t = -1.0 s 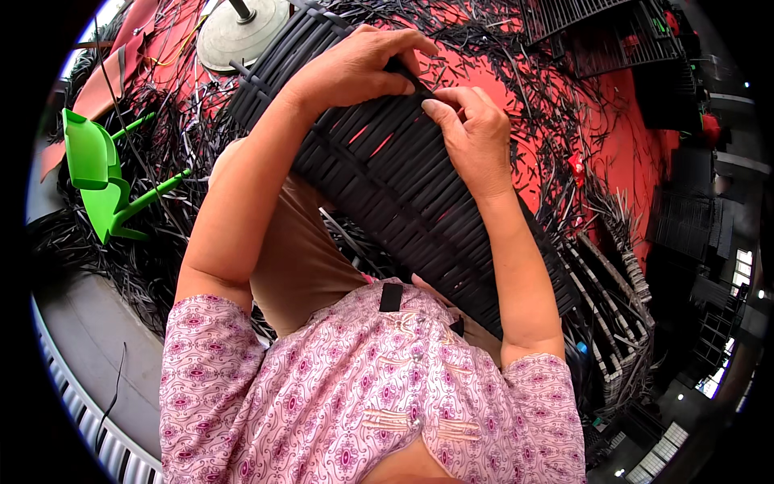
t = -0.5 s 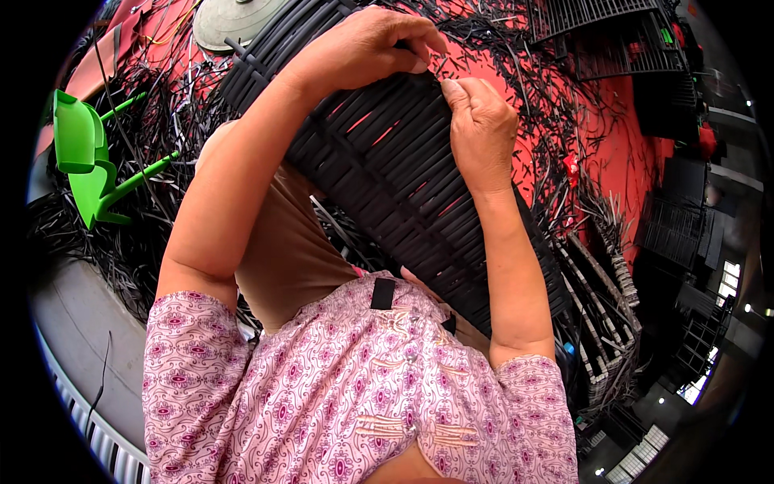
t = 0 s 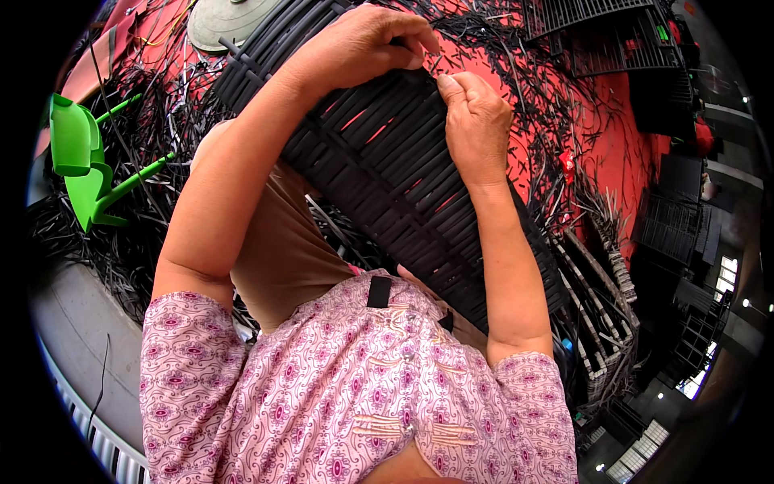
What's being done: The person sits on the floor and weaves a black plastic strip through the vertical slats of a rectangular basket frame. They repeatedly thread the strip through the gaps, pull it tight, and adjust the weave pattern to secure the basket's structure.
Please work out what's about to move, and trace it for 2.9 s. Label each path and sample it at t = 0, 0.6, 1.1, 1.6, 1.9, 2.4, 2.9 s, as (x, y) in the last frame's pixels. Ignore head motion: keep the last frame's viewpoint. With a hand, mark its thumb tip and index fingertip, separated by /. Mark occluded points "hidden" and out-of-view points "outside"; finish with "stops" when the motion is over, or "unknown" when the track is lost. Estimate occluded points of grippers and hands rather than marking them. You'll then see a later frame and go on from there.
left hand: (413, 61)/(430, 47) (414, 64)/(432, 47) (415, 75)/(431, 55) (415, 74)/(438, 50) (412, 73)/(444, 51) (405, 70)/(441, 53) (430, 73)/(440, 61)
right hand: (442, 77)/(448, 88) (439, 76)/(449, 87) (435, 81)/(448, 89) (437, 77)/(438, 77) stops

